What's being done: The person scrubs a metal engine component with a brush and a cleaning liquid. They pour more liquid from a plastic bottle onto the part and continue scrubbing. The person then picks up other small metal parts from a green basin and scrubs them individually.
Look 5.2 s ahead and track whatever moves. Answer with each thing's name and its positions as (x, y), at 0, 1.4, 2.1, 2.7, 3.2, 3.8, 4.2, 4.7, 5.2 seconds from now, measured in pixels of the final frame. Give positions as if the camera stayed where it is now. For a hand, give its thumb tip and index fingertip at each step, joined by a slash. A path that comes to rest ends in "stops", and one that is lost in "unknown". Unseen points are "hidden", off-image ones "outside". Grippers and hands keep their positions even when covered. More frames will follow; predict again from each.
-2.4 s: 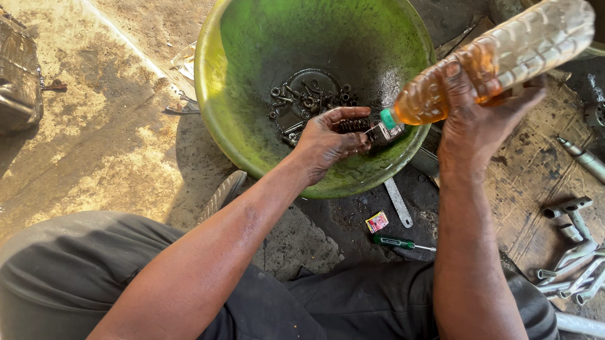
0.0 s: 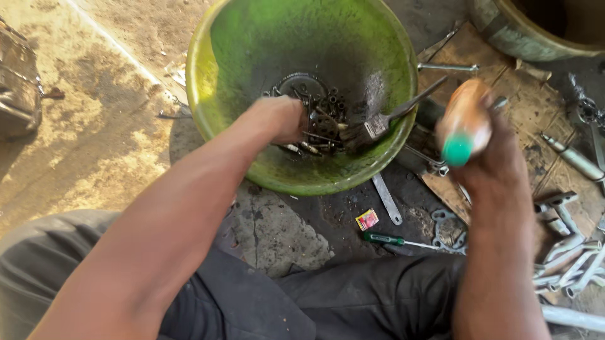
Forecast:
plastic bottle of amber liquid with green cap: (466, 121) (413, 220) (420, 224) (412, 221) (387, 213) stops
paintbrush with dark handle: (388, 120) (388, 120) (388, 120) (388, 120) (388, 120) (351, 105) (289, 101) (349, 117) (367, 120)
cylindrical metal engine part: hidden hidden (336, 125) (336, 125) (316, 113) (284, 95) (258, 76) (293, 85) (309, 109)
right hand: (494, 94)/(468, 101) (401, 210)/(407, 182) (404, 203)/(420, 176) (405, 215)/(416, 204) (397, 117)/(441, 101) (343, 119)/(352, 113) (280, 103)/(274, 91) (342, 117)/(343, 100) (352, 120)/(351, 103)

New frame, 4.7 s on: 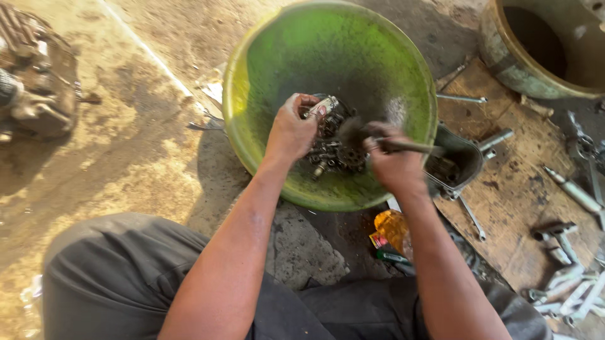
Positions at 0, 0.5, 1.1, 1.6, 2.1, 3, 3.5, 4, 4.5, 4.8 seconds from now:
paintbrush with dark handle: (386, 144) (407, 150) (399, 153) (416, 151) (421, 145) (421, 149) (393, 154) (413, 152) (395, 150) (394, 145)
cylindrical metal engine part: (321, 108) (332, 130) (333, 130) (338, 143) (336, 137) (337, 143) (330, 138) (334, 128) (330, 132) (324, 124)
left hand: (321, 108)/(317, 102) (331, 120)/(341, 126) (321, 118)/(333, 129) (343, 149)/(345, 137) (342, 152)/(345, 136) (334, 128)/(345, 126) (327, 120)/(333, 129) (333, 117)/(333, 128) (329, 116)/(335, 132) (312, 106)/(328, 130)
right hand: (363, 141)/(365, 125) (376, 145)/(376, 129) (370, 153)/(372, 136) (391, 146)/(396, 134) (392, 144)/(398, 138) (386, 142)/(390, 129) (370, 151)/(373, 138) (378, 148)/(381, 139) (367, 149)/(369, 136) (377, 153)/(390, 148)

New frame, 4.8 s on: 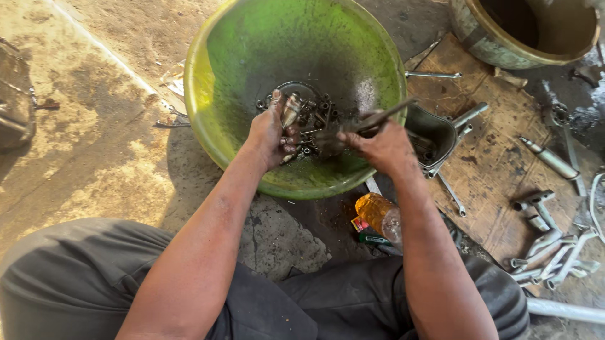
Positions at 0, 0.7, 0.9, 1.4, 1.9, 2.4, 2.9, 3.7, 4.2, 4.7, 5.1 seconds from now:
paintbrush with dark handle: (361, 127) (372, 111) stops
cylindrical metal engine part: (290, 111) (317, 122) (319, 122) (327, 127) (326, 130) (324, 128) (326, 128) (325, 123) (321, 128) stops
small grey piece of sandpaper: hidden hidden (397, 163) (344, 119) (337, 121) (337, 118) (342, 116) (331, 134) (332, 135) (335, 122) (328, 129)
left hand: (277, 94)/(296, 117) (313, 100)/(323, 122) (315, 105)/(324, 117) (321, 109)/(339, 110) (318, 108)/(334, 112) (310, 102)/(331, 110) (310, 98)/(332, 114) (309, 97)/(329, 116) (294, 99)/(326, 112) stops
right hand: (347, 136)/(361, 130) (378, 177)/(381, 176) (411, 175)/(402, 158) (351, 128)/(348, 125) (338, 127)/(343, 127) (338, 127)/(340, 127) (343, 124)/(345, 119) (336, 130)/(337, 126) (333, 130)/(333, 128) (336, 128)/(333, 126) (336, 129)/(338, 121)

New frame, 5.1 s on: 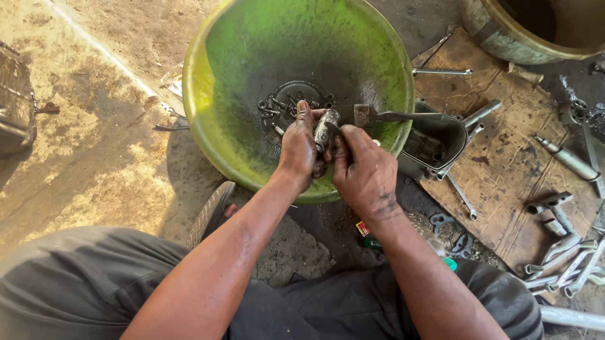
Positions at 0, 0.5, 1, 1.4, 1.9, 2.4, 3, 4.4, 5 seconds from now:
cylindrical metal engine part: (325, 129) (328, 136) (327, 126) (328, 126) (322, 125) (325, 128) (327, 126) (323, 120) (321, 117)
small grey piece of sandpaper: (335, 135) (343, 122) (330, 139) (331, 144) (316, 140) (334, 140) (327, 143) (335, 129) (337, 146)
left hand: (301, 102)/(333, 115) (324, 105)/(336, 119) (317, 103)/(334, 110) (324, 109)/(331, 109) (317, 107)/(324, 108) (310, 99)/(329, 110) (301, 94)/(334, 115) (281, 93)/(325, 101) (315, 93)/(313, 96)
right hand: (343, 135)/(345, 127) (349, 129)/(349, 126) (335, 135)/(336, 135) (339, 139)/(335, 139) (332, 137)/(333, 134) (336, 138)/(333, 141) (333, 139)/(334, 138) (323, 136)/(336, 134) (335, 148)/(334, 132)

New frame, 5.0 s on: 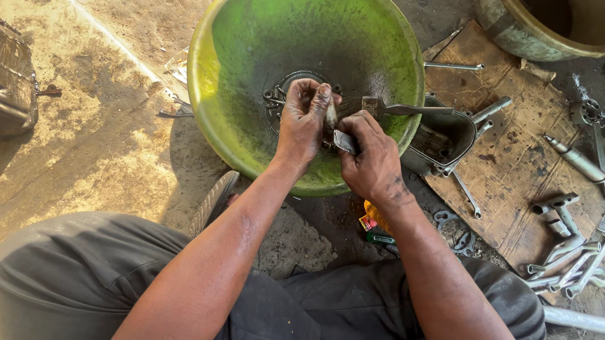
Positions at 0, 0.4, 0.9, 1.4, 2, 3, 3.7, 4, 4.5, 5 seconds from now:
cylindrical metal engine part: (330, 111) (323, 97) (320, 109) (316, 121) (327, 132) (323, 132) (319, 129) stops
small grey piece of sandpaper: (345, 142) (339, 178) (353, 107) (323, 134) (337, 115) (339, 124) (328, 132) (329, 128) (336, 121) (332, 115)
left hand: (324, 86)/(322, 90) (315, 80)/(308, 81) (307, 86)/(330, 76) (314, 86)/(329, 97) (327, 91)/(345, 101) (332, 93)/(355, 92) (328, 89)/(349, 90) (327, 88)/(348, 89) (320, 83)/(329, 99) (316, 81)/(324, 100)
right hand: (343, 143)/(343, 127) (339, 178)/(340, 167) (365, 120)/(364, 98) (331, 137)/(332, 118) (336, 130)/(338, 115) (338, 133)/(341, 121) (333, 134)/(334, 124) (335, 131)/(335, 125) (335, 129)/(336, 124) (334, 128)/(337, 117)

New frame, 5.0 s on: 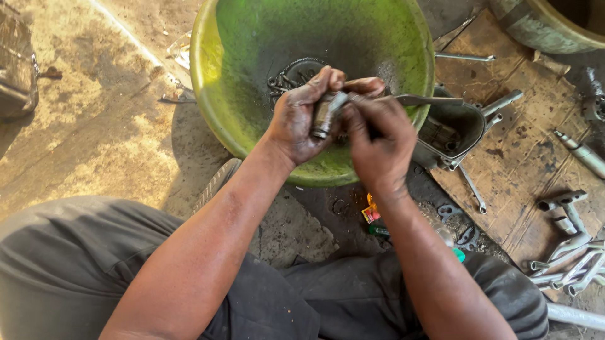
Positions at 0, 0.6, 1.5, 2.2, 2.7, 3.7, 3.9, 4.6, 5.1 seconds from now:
cylindrical metal engine part: (326, 115) (321, 107) (344, 114) (356, 100) (357, 101) (354, 105) (356, 101) (360, 100) (362, 103)
small grey piece of sandpaper: (339, 102) (321, 115) (375, 100) (370, 88) (374, 92) (367, 93) (380, 85) (375, 98) (373, 103)
left hand: (323, 66)/(331, 87) (315, 64)/(326, 82) (339, 82)/(359, 95) (366, 106)/(372, 78) (369, 108)/(372, 78) (368, 112)/(371, 82) (364, 107)/(363, 77) (372, 109)/(372, 87) (370, 112)/(374, 89)
right hand: (340, 116)/(344, 104) (335, 117)/(339, 103) (377, 118)/(385, 107) (377, 107)/(383, 78) (373, 112)/(380, 82) (374, 111)/(377, 86) (382, 102)/(388, 78) (373, 105)/(386, 116) (375, 105)/(380, 127)

